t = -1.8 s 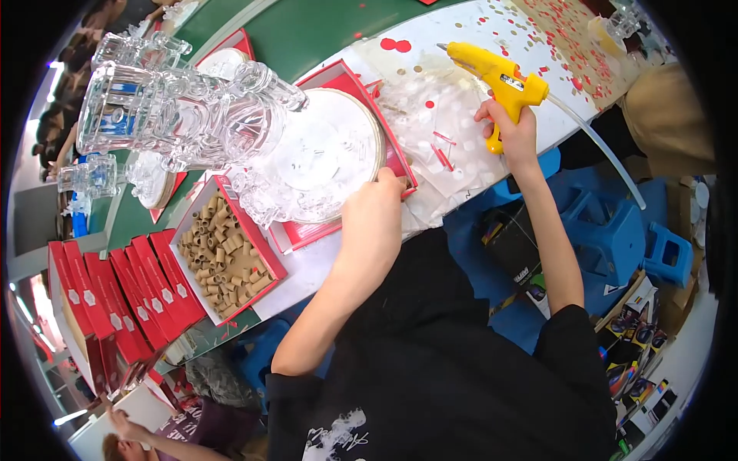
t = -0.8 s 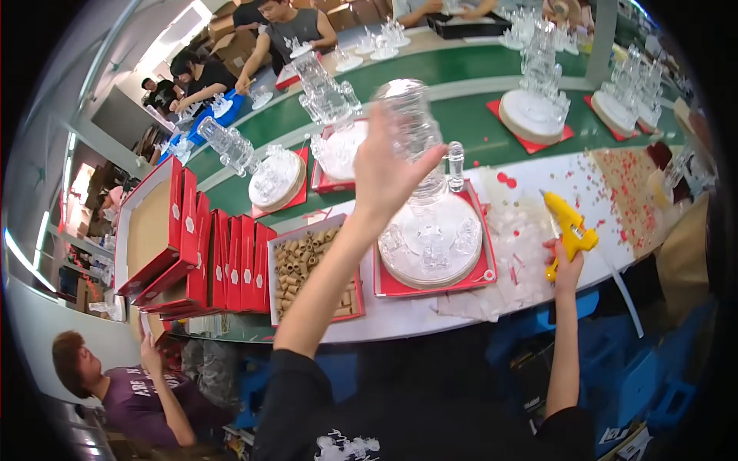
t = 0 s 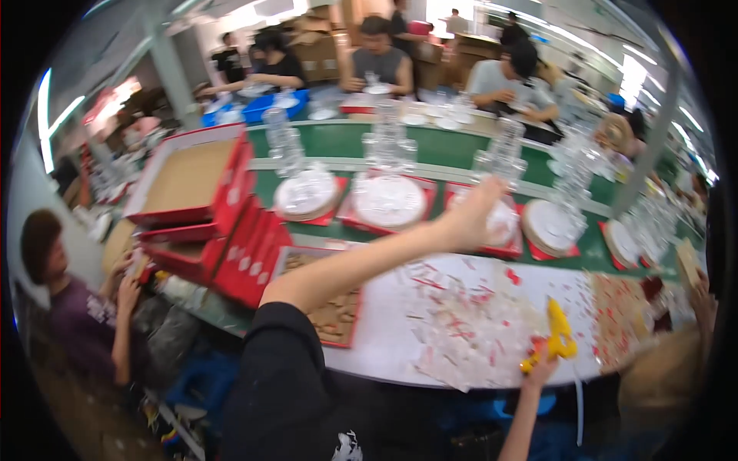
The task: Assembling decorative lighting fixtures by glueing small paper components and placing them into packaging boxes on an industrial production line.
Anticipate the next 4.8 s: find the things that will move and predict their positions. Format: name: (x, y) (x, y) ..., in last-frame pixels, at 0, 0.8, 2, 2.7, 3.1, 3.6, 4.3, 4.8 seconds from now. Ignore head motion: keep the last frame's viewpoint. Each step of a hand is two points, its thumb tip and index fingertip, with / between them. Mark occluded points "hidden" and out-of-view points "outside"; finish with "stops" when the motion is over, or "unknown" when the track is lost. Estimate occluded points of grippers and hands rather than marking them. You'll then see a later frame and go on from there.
yellow hot glue gun: (559, 332) (564, 327) (450, 312) (507, 309) (509, 309) (483, 344) (463, 379) (467, 379)
red cardboard tray: (190, 175) (249, 144) (433, 332) stops
left hand: (490, 221)/(492, 177) (265, 256)/(277, 235) (401, 376)/(403, 361) stops
right hand: (541, 338)/(543, 332) (547, 335)/(549, 330) (442, 332)/(448, 329) (495, 328)/(501, 327) (499, 329)/(505, 327) (475, 362)/(480, 360) (458, 398)/(460, 392) (459, 400)/(465, 390)

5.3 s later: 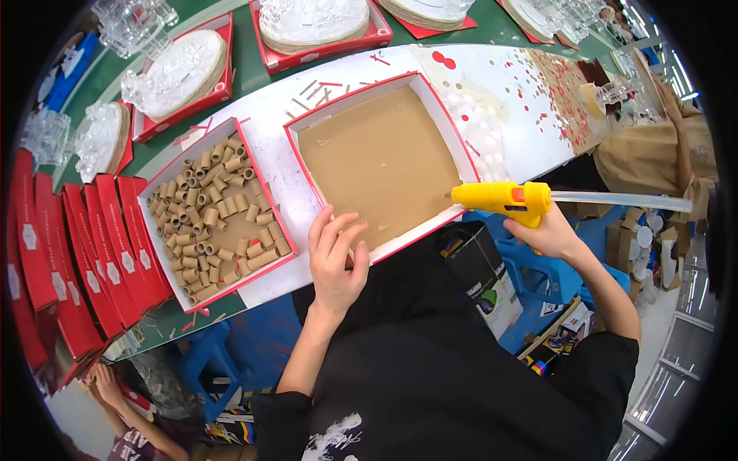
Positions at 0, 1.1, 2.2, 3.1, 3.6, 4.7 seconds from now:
yellow hot glue gun: (505, 199) (510, 142) (511, 148) (540, 136) (536, 141) (521, 110)
clear nutcracker figure on round base: (83, 138) (83, 138) hidden (562, 235) (488, 115) (393, 130)
red cardboard tray: (381, 167) (413, 163) stops
right hand: (507, 226)/(509, 204) (510, 153)/(510, 147) (509, 162)/(509, 159) (520, 138)/(514, 139) (517, 147)/(515, 145) (471, 109)/(464, 99)

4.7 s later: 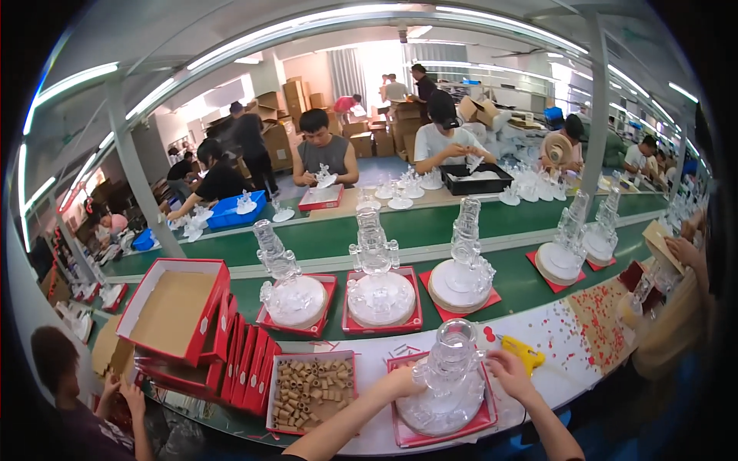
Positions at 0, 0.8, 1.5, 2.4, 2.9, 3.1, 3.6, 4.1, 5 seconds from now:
yellow hot glue gun: (522, 353) (522, 353) (522, 353) (522, 353) (522, 353) (522, 353) (522, 353) (527, 356) (544, 379)
clear nutcracker figure on round base: (445, 380) (456, 387) (466, 382) (466, 380) (468, 457) (460, 454) (434, 383) (422, 370) (422, 370)
red cardboard tray: (443, 403) (443, 403) (450, 397) (449, 394) outside outside (417, 401) (422, 393) (422, 393)
left hand: (423, 386)/(432, 367) (433, 395)/(422, 375) outside/(427, 443) outside/(444, 436) (395, 446)/(413, 439) (396, 441)/(423, 433) (318, 441)/(350, 433) (328, 405)/(327, 386) (340, 434)/(340, 423)
right hand: (490, 366)/(488, 359) (458, 358)/(456, 344) (499, 434)/(497, 418) (510, 360)/(521, 330) outside/(546, 412) outside/(510, 395) (461, 352)/(473, 312) (517, 372)/(528, 359) (525, 403)/(523, 384)

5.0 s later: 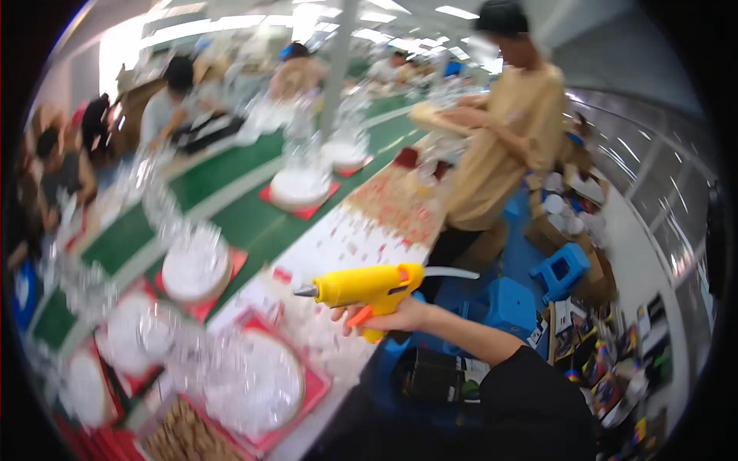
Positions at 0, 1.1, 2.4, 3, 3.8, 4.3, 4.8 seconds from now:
yellow hot glue gun: (369, 288) (350, 405) (346, 403) (361, 311) (347, 292) stops
small brown cardboard tube: hidden (269, 458) (273, 460) (266, 453) (345, 404) (368, 357) (343, 368)
left hand: outside outside/(256, 450) outside/(257, 457) (268, 458)/(252, 448) (349, 409)/(340, 398) (340, 386)/(339, 362) (333, 388)/(326, 374)
right hand: (367, 324)/(348, 306) (376, 426)/(372, 419) (374, 420)/(375, 416) (376, 333)/(361, 326) (359, 401)/(345, 384) (376, 358)/(367, 346) (353, 365)/(342, 363)

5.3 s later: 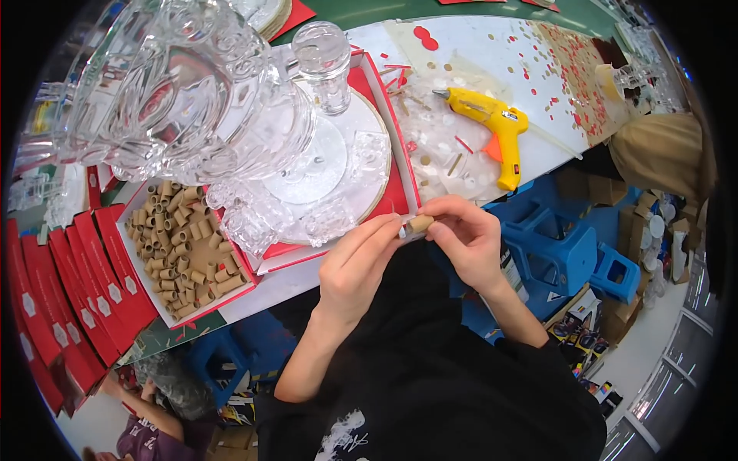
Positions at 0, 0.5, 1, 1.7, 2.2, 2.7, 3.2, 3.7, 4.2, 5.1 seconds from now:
yellow hot glue gun: (491, 118) (491, 118) (491, 118) (491, 118) (504, 121) (500, 249) (493, 242) (489, 237) (489, 239) (486, 246)
small brown cardboard tube: (420, 225) (411, 224) (410, 225) (403, 222) (399, 213) (383, 221) stops
left hand: (395, 239)/(394, 220) (393, 238)/(391, 219) (390, 237)/(389, 217) (384, 231)/(384, 212) (383, 223)/(383, 204) (370, 231)/(367, 213) stops
right hand: (434, 226)/(426, 209) (425, 230)/(418, 211) (422, 230)/(416, 212) (486, 181)/(485, 163) (509, 151)/(503, 148) (491, 295)/(477, 247) (485, 281)/(475, 263) (480, 277)/(472, 261) (480, 277)/(477, 270) (476, 281)/(473, 272)

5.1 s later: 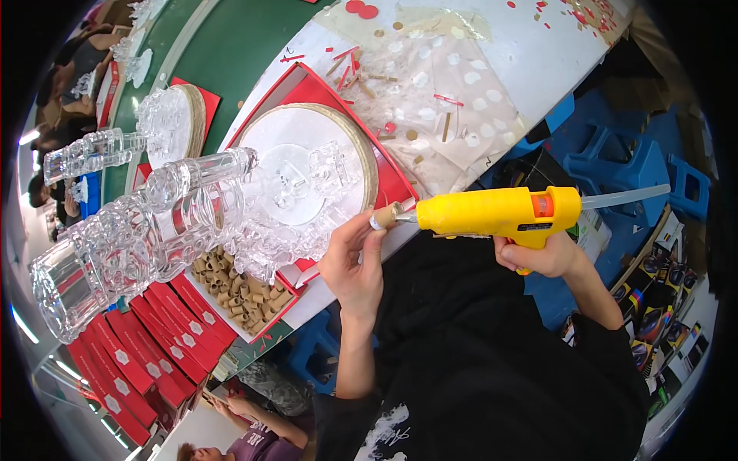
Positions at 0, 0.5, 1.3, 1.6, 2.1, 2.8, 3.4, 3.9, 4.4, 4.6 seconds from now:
yellow hot glue gun: (502, 214) (527, 146) (511, 49) (510, 49) (509, 46) (513, 49) (525, 48) (513, 38) (521, 44) (600, 58)
clear nutcracker figure on round base: (231, 202) (231, 202) (231, 202) (231, 202) (231, 202) (169, 63) (139, 68) (49, 231) stops
red cardboard tray: (309, 175) (309, 175) (309, 175) (309, 175) (309, 175) (220, 77) (162, 88) (79, 244) stops
red cardboard tray: (106, 394) (106, 394) (106, 394) (106, 394) (106, 394) (106, 394) (106, 394) (106, 394) (99, 287) (324, 176)
small brown cardboard tube: (387, 216) (386, 210) (399, 194) (401, 194) hidden hidden hidden hidden hidden hidden
left hand: (376, 227)/(366, 211) (375, 225)/(365, 210) (388, 208)/(388, 205) (388, 207)/(392, 200) (394, 228)/(389, 218) unknown
right hand: (504, 254)/(500, 244) (518, 187)/(515, 167) (491, 75)/(487, 72) (490, 75)/(487, 72) (492, 73)/(491, 69) (493, 73)/(493, 66) (507, 70)/(505, 61) (504, 60)/(498, 49) (512, 70)/(505, 43) (575, 81)/(563, 60)

